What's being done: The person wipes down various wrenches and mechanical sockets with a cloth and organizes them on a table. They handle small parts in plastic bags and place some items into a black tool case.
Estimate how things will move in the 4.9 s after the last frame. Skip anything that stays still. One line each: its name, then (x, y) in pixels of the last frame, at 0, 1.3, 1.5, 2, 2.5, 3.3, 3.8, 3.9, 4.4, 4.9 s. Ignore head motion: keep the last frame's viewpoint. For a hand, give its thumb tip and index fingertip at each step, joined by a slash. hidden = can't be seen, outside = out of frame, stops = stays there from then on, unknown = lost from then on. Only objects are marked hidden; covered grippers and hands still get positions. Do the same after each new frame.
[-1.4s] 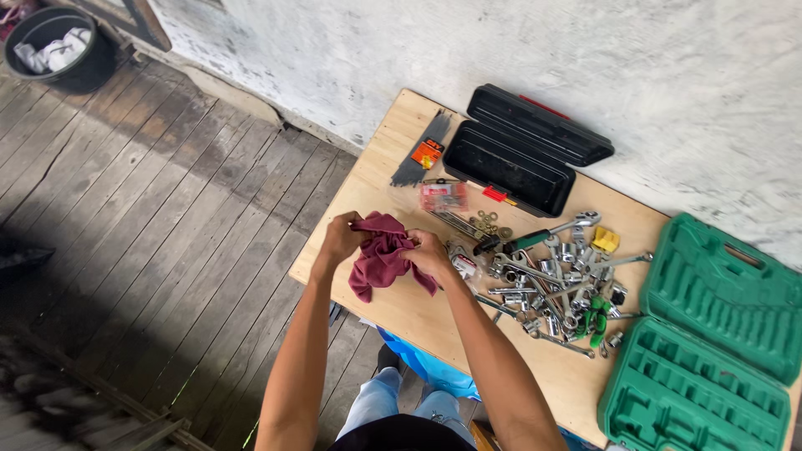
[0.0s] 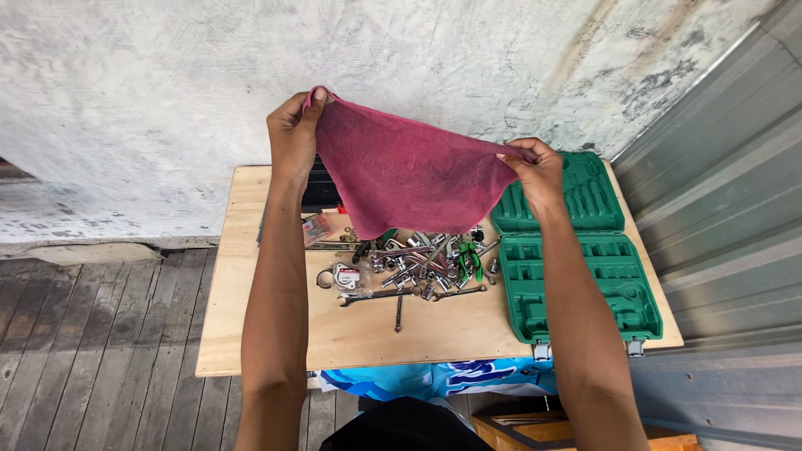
maroon cloth: (407, 169) (412, 251) (410, 248) (410, 252) (412, 263) (421, 214) (405, 192) (407, 193) (423, 210) (429, 194)
left hand: (322, 92)/(332, 97) (340, 280)/(340, 280) (336, 285)/(338, 283) (334, 296)/(339, 291) (348, 261)/(340, 261) (328, 191)/(328, 193) (302, 167)/(305, 172) (299, 165)/(303, 170) (346, 194)/(337, 172) (343, 187)/(346, 179)
right hand: (502, 155)/(506, 146) (493, 282)/(485, 274) (494, 279)/(486, 273) (482, 274)/(482, 279) (476, 263)/(482, 255) (512, 192)/(509, 190) (503, 181)/(502, 184) (508, 174)/(506, 181) (508, 185)/(506, 193) (515, 182)/(512, 186)

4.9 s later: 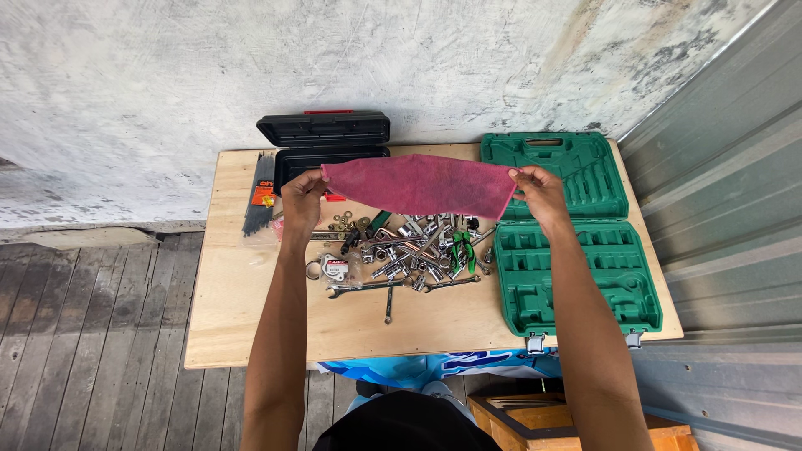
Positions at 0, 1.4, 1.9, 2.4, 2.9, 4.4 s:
maroon cloth: (420, 185) (412, 235) (414, 235) (423, 231) (397, 196) (416, 208)
left hand: (327, 179)/(331, 171) (334, 245)/(337, 253) (348, 226)/(343, 226) (417, 196)/(420, 174) (386, 153)/(390, 151) (376, 155)/(382, 168)
right hand: (512, 172)/(509, 175) (496, 257)/(493, 257) (483, 226)/(485, 220) (418, 192)/(418, 185) (411, 232)/(410, 206) (473, 167)/(460, 167)

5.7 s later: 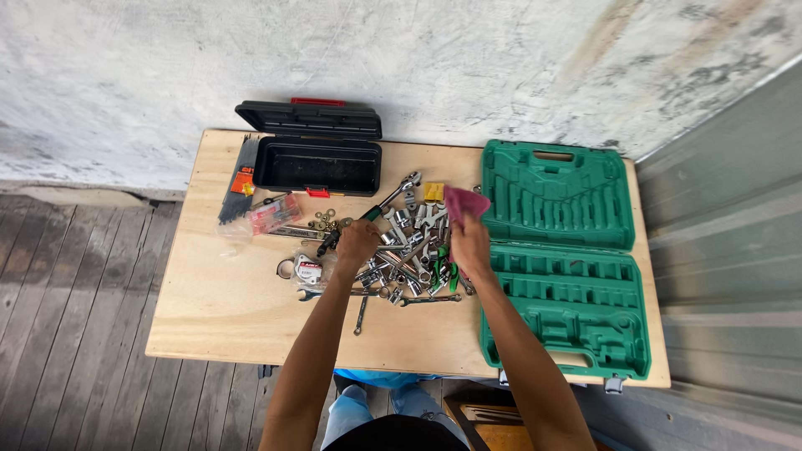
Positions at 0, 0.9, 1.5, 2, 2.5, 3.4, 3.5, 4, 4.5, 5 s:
maroon cloth: (462, 204) (459, 227) (470, 224) (436, 207) (434, 207) (370, 235) (367, 237) (354, 240) stops
large chrome socket: (402, 218) (402, 218) (410, 212) (423, 198) (426, 214) (350, 218) (352, 227) (345, 229) (343, 229) (339, 224)
left hand: (374, 234)/(379, 233) (393, 219)/(391, 208) (416, 228)/(408, 212) (432, 209)/(431, 177) (424, 219)/(422, 204) (357, 230)/(356, 204) (357, 242)/(354, 209) (341, 242)/(341, 220) (347, 244)/(342, 221) (347, 240)/(340, 213)
right hand: (455, 223)/(455, 219) (470, 219)/(469, 212) (484, 209)/(481, 206) (453, 199)/(438, 190) (449, 208)/(437, 201) (377, 239)/(374, 220) (379, 242)/(372, 222) (370, 243)/(361, 224) (373, 236)/(360, 225) (365, 236)/(355, 230)

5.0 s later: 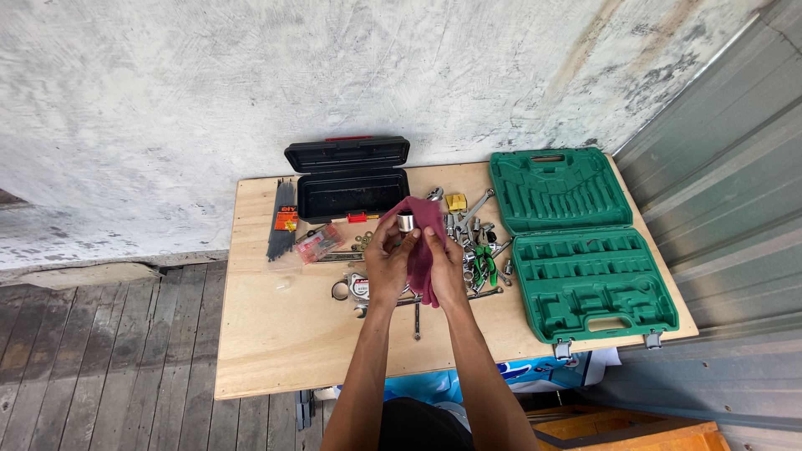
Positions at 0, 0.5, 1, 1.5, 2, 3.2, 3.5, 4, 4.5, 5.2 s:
maroon cloth: (421, 241) (432, 244) (437, 239) (434, 240) (439, 229) (422, 225) (415, 233) (420, 224) (416, 236) (415, 236)
large chrome socket: (406, 223) (418, 222) (430, 220) (436, 220) (428, 218) (411, 217) stops
left hand: (416, 234)/(403, 214) (426, 232)/(419, 216) (432, 234)/(429, 214) (431, 228)/(434, 213) (434, 229)/(430, 212) (412, 226)/(408, 211) stops
right hand: (429, 229)/(415, 229) (443, 226)/(437, 209) (461, 224)/(440, 220) (459, 223)/(437, 218) (452, 228)/(429, 226) (430, 226)/(424, 207) (437, 222)/(421, 214) (424, 222)/(412, 210) (441, 220)/(431, 212) (431, 226)/(419, 217)

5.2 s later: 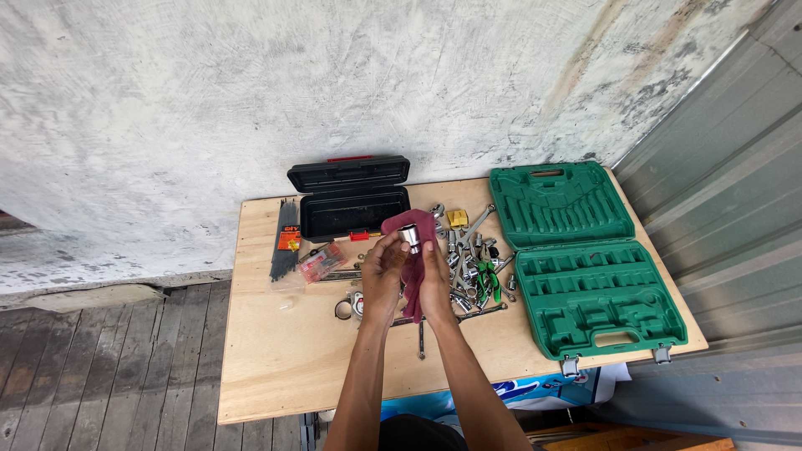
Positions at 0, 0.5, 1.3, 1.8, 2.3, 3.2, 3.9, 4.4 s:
maroon cloth: (415, 254) (412, 256) (412, 255) (407, 254) (409, 260) (403, 241) (411, 260) (409, 248)
large chrome socket: (410, 238) (408, 241) (398, 240) (405, 241) (407, 250) (389, 233) (408, 247) (395, 236)
left hand: (408, 247)/(406, 232) (409, 250)/(403, 235) (403, 249)/(396, 239) (412, 250)/(404, 236) (405, 254)/(408, 253) (397, 242)/(399, 239) stops
right hand: (431, 244)/(419, 235) (432, 239)/(412, 236) (418, 255)/(414, 232) (429, 236)/(415, 234) (431, 235)/(410, 235) (411, 242)/(420, 214) (436, 236)/(413, 235) (421, 248)/(412, 231)

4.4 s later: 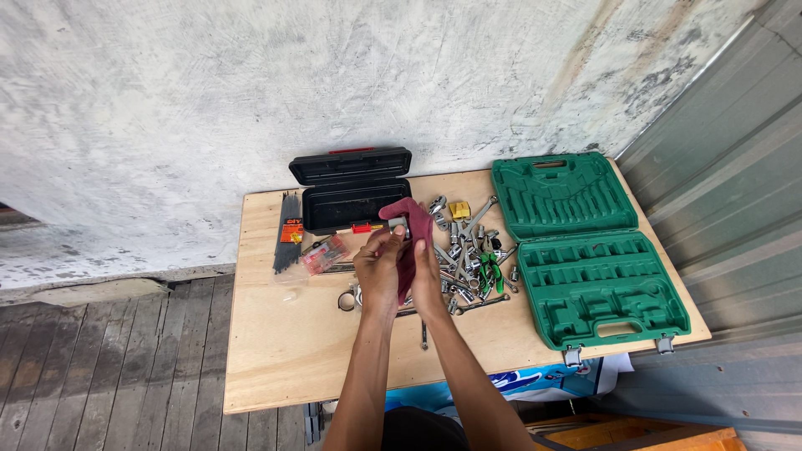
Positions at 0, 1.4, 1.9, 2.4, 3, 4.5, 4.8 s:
maroon cloth: (411, 238) (310, 315) (307, 327) stops
large chrome socket: (397, 227) (258, 316) (293, 283) (380, 228) (421, 231) (557, 223) (549, 233)
left hand: (399, 231)/(404, 234) (252, 316)/(260, 317) (283, 281)/(287, 281) (365, 244)/(365, 221) (426, 252)/(421, 216) (553, 239)/(553, 212) (547, 245)/(546, 221)
right hand: (424, 238)/(414, 222) (299, 332)/(293, 324) (303, 297)/(294, 263) (377, 244)/(380, 218) (434, 231)/(420, 213) (560, 233)/(557, 213) (553, 246)/(549, 223)

